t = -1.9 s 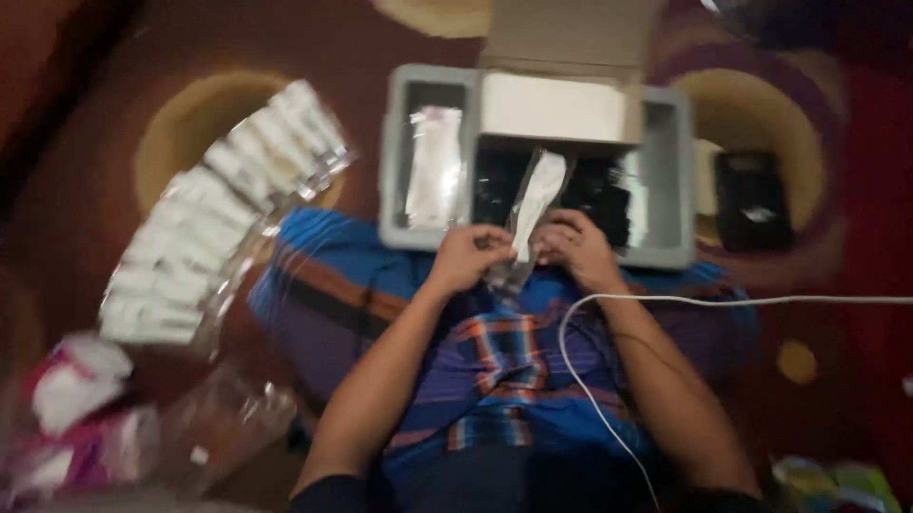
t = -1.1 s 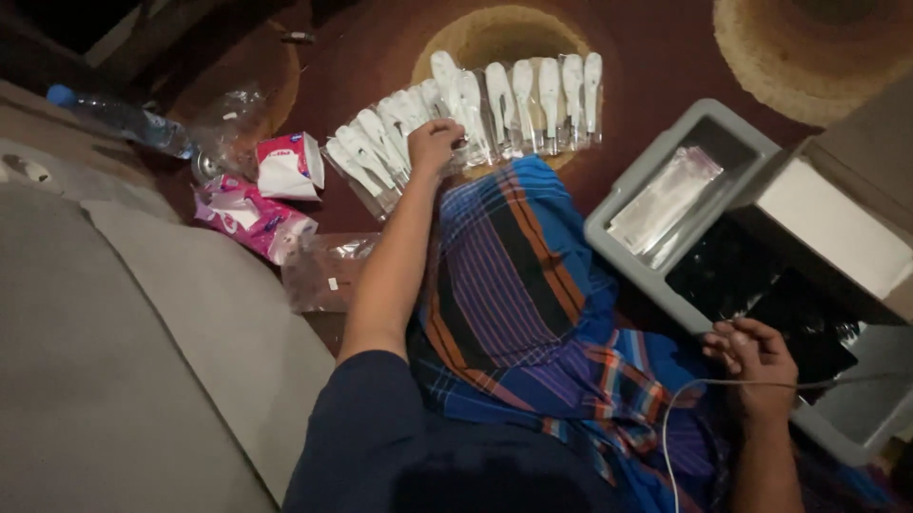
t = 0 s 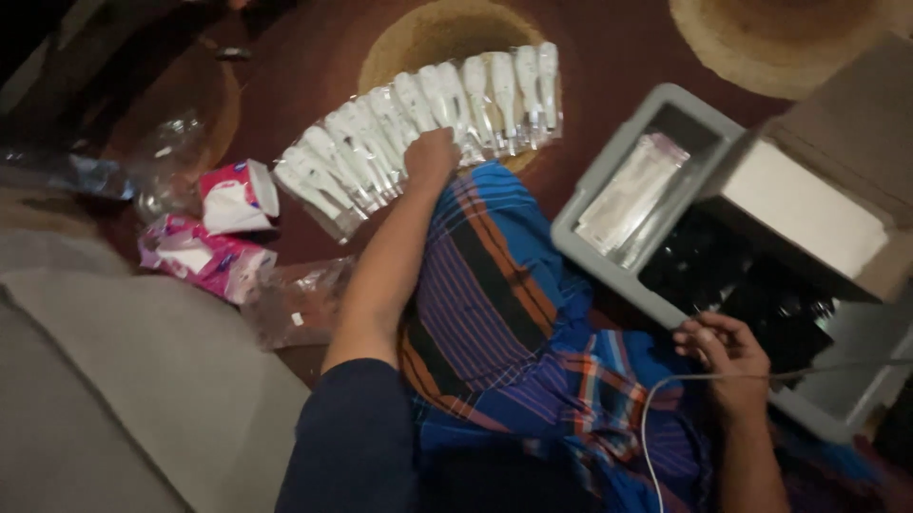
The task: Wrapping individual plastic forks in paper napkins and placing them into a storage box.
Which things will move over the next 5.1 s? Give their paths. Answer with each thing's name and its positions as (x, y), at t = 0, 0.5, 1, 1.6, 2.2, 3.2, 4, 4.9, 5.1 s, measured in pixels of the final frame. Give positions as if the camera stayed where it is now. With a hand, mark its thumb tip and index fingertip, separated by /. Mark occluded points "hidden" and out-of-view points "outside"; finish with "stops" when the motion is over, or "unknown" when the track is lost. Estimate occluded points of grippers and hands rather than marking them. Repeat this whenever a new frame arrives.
black plastic fork: hidden hidden hidden hidden hidden hidden (756, 367) (719, 298) (713, 288)
left hand: (451, 150)/(447, 149) (635, 229)/(630, 223) (645, 243)/(647, 234) (688, 278)/(695, 264) (695, 314)/(695, 304) (695, 298)/(701, 295) (769, 384)/(780, 368) (702, 314)/(706, 311) (707, 301)/(709, 305)
right hand: (702, 333)/(706, 318) (744, 342)/(748, 329) (844, 374)/(847, 366) (850, 389)/(874, 383) (801, 382)/(806, 371) (785, 385)/(785, 369) (719, 364)/(766, 341) (824, 300)/(832, 277) (870, 231)/(872, 219)

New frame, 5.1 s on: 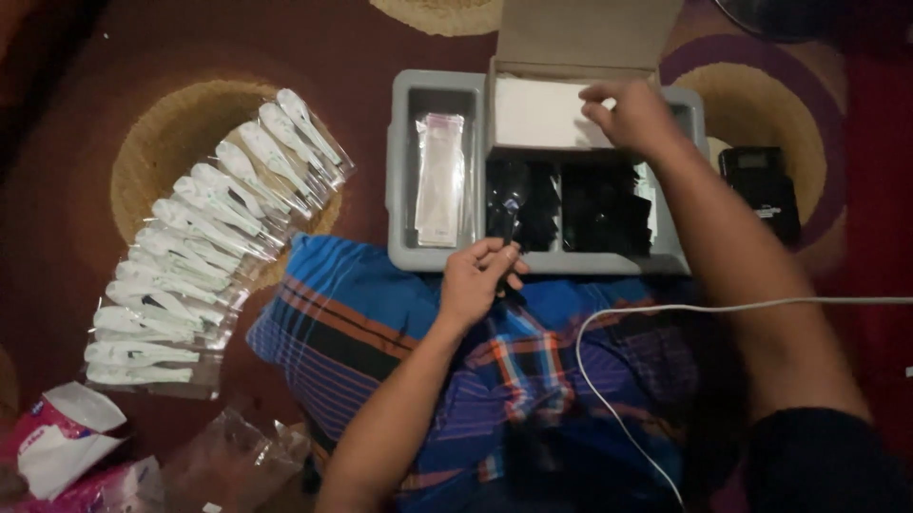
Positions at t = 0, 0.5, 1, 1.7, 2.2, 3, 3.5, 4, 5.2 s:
black plastic fork: (509, 237) (513, 237) (513, 233) (525, 251) (562, 268) (567, 267) (525, 249) (568, 267) (587, 266)
white paper napkin: hidden (551, 118) (555, 110) (577, 227) (589, 256) (585, 263) (548, 259) (578, 259) (585, 256)
left hand: (511, 252)/(517, 251) (515, 261)/(521, 258) (511, 259)/(518, 255) (527, 271)/(532, 259) (560, 306)/(562, 292) (563, 303)/(559, 301) (530, 272)/(528, 274) (557, 309)/(551, 311) (559, 306)/(555, 308)
right hand: (589, 111)/(586, 98) (569, 101)/(569, 93) (587, 96)/(592, 91) (615, 201)/(619, 200) (627, 235)/(625, 233) (632, 236)/(630, 237) (570, 262)/(561, 294) (611, 248)/(588, 228) (592, 256)/(598, 242)

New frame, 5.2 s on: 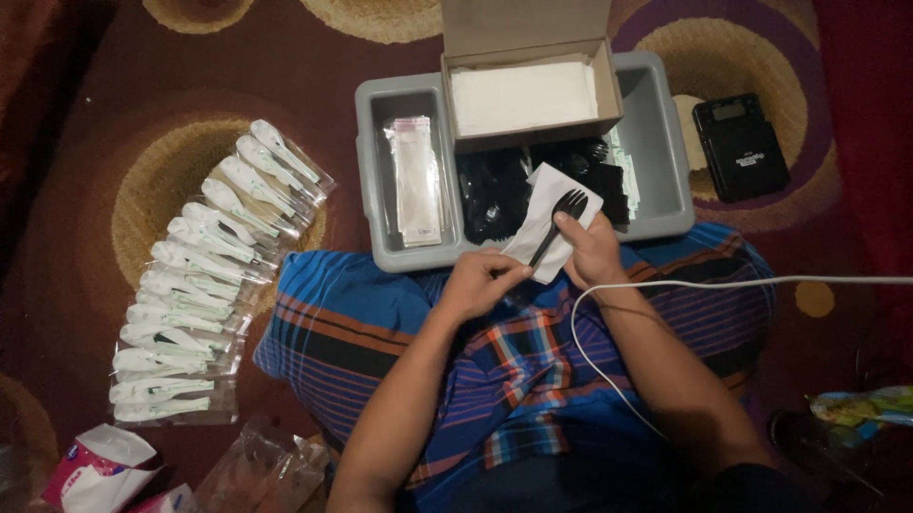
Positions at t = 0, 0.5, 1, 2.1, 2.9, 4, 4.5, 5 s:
black plastic fork: (552, 231) (549, 231) (543, 234) (546, 234) (528, 239) (532, 239) (524, 251) (507, 263)
white paper napkin: (551, 222) (546, 221) (545, 227) (549, 234) (531, 228) (538, 229) (533, 226) (516, 243)
left hand: (528, 271)/(525, 275) (529, 268)/(514, 233) (529, 272)/(522, 260) (529, 267)/(519, 272) (519, 257)/(512, 263) (525, 261)/(518, 260) (505, 234)/(489, 217) (507, 241)/(493, 226)
right hand: (559, 221)/(562, 207) (553, 225)/(560, 203) (544, 227)/(556, 207) (576, 210)/(574, 202) (579, 216)/(561, 207) (543, 227)/(584, 176) (532, 241)/(571, 178) (516, 256)/(543, 190)

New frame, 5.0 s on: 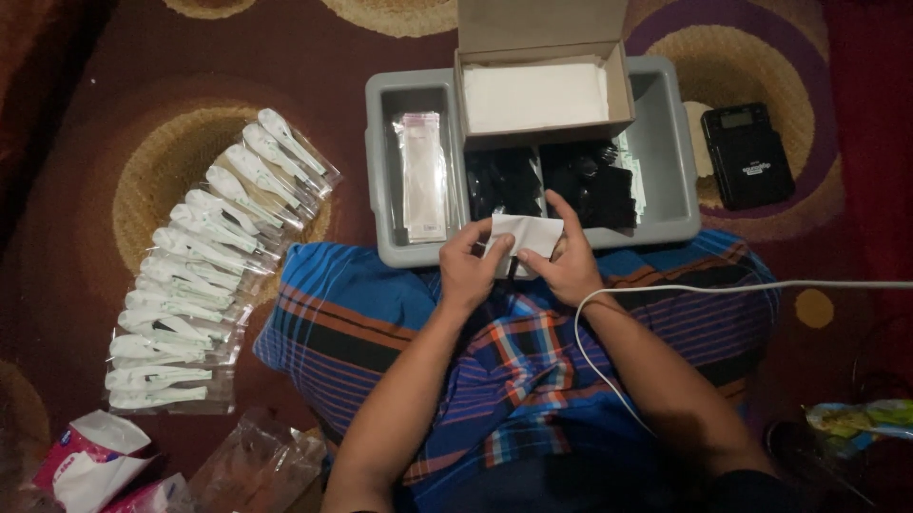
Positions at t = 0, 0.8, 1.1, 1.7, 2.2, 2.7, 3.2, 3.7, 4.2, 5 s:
black plastic fork: (514, 261) hidden hidden (515, 273) (517, 268) (520, 274) (518, 274) (523, 274) (521, 271) (523, 279)
white paper napkin: (524, 241) (533, 238) (531, 240) (527, 250) (523, 247) (529, 254) (521, 254) (523, 254) (522, 251) (531, 267)
left hand: (514, 239)/(501, 223) (522, 245)/(519, 230) (516, 241)/(517, 235) (512, 252)/(507, 239) (511, 245)/(504, 232) (516, 249)/(511, 238) (515, 247)/(508, 237) (525, 254)/(510, 235) (519, 244)/(511, 238) (525, 256)/(523, 244)
right hand: (522, 254)/(553, 189) (525, 253)/(546, 193) (521, 259)/(543, 195) (518, 262)/(531, 210) (562, 216)/(531, 215) (541, 225)/(531, 235) (525, 247)/(527, 243) (530, 245)/(534, 240) (524, 245)/(530, 241) (536, 260)/(532, 238)

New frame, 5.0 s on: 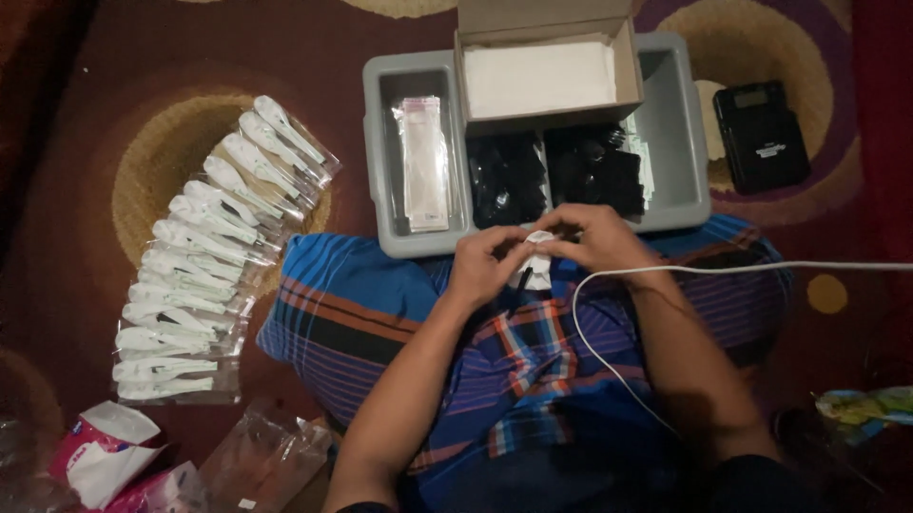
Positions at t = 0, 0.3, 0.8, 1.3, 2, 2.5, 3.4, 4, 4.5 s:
black plastic fork: (528, 272) (530, 274) (557, 233) (555, 218) (555, 215) (557, 214) (560, 210) stops
white paper napkin: (536, 261) (540, 259) (564, 221) (563, 217) (562, 216) (563, 217) (563, 213) (565, 208) (565, 205)
left hand: (531, 249)/(529, 237) (537, 249)/(534, 236) (520, 238)/(516, 216) (518, 231)/(514, 225) (520, 237)/(506, 242) (520, 235)/(515, 222) (513, 232)/(519, 224) (528, 241)/(520, 220) (523, 231)/(522, 228)
right hand: (541, 253)/(537, 231) (552, 250)/(550, 230) (600, 201)/(610, 187) (599, 190)/(612, 179) (592, 191)/(605, 182) (596, 189)/(609, 182) (601, 184)/(615, 178) stops

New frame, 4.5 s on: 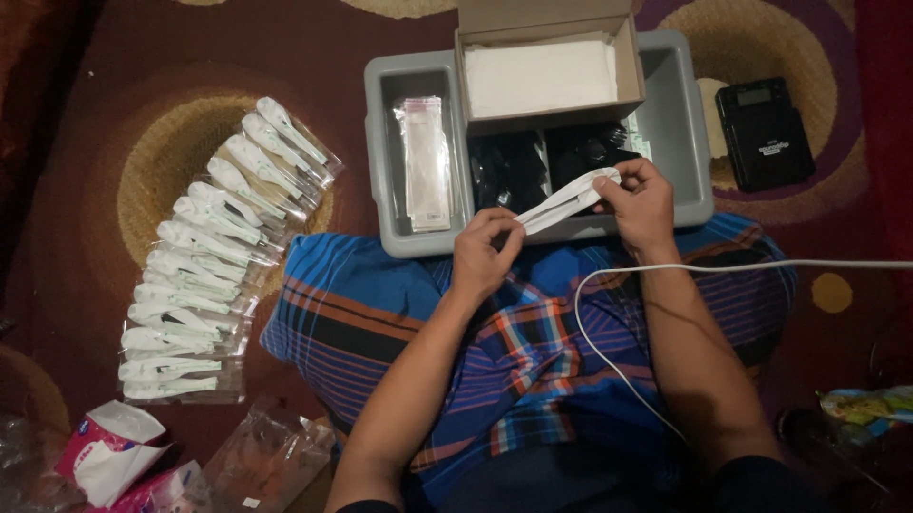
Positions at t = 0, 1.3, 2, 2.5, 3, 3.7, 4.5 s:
black plastic fork: (562, 205) (563, 212) (567, 213) (568, 215) (566, 210) (525, 179) (506, 164)
white paper napkin: (565, 202) (565, 207) (568, 209) (571, 212) (571, 205) (529, 166) (507, 152)
left hand: (521, 229)/(521, 227) (512, 239)/(523, 230) (527, 245)/(525, 244) (530, 250)/(529, 250) (528, 245)/(528, 247) (500, 224)/(500, 226) (490, 216)/(491, 217)
right hand: (600, 179)/(614, 172) (596, 182)/(610, 173) (595, 185)/(608, 173) (595, 187)/(607, 173) (600, 189)/(613, 163) (650, 190)/(655, 181) (679, 162)/(682, 163)

